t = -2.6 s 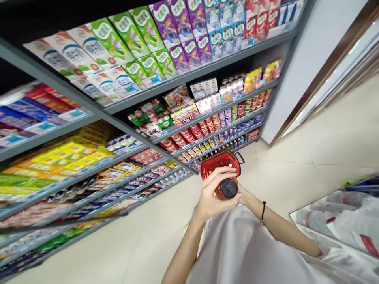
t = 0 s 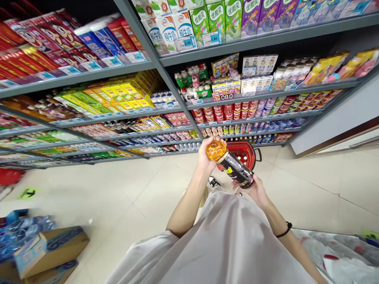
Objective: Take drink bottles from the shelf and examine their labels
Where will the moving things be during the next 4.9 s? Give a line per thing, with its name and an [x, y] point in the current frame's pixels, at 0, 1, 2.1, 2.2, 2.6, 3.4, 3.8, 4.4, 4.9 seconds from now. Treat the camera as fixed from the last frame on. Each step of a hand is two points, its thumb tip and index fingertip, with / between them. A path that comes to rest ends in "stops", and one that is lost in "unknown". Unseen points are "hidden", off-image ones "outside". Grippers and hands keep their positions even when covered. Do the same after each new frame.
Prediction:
amber drink bottle with black label: [229, 163] [237, 162] [233, 163] [233, 163] [233, 161] [235, 163] [235, 164] [232, 168] [231, 175]
left hand: [213, 137]/[214, 140] [234, 145]/[233, 136] [222, 138]/[227, 136] [221, 138]/[226, 137] [218, 137]/[223, 137] [219, 136]/[223, 138] [222, 135]/[224, 138] [223, 138]/[226, 141] [223, 142]/[228, 146]
right hand: [251, 174]/[237, 176] [250, 173]/[238, 193] unknown

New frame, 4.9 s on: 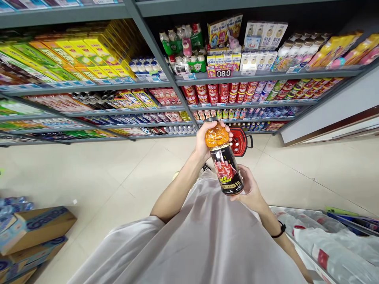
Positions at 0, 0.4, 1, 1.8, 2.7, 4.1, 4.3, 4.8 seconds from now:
amber drink bottle with black label: [224, 159] [225, 161] [231, 164] [241, 164] [243, 163] [241, 159] [241, 159] [221, 154]
left hand: [216, 122]/[222, 127] [216, 122]/[223, 127] [225, 123]/[230, 129] [244, 117]/[245, 133] [243, 124]/[242, 126] [241, 125]/[239, 126] [240, 125]/[238, 127] [207, 132]/[212, 136]
right hand: [230, 199]/[236, 166] [233, 201]/[237, 169] [236, 209]/[242, 173] [245, 210]/[243, 179] [262, 197]/[241, 178] [256, 193]/[246, 172] [255, 193]/[247, 168] [234, 177]/[241, 159]

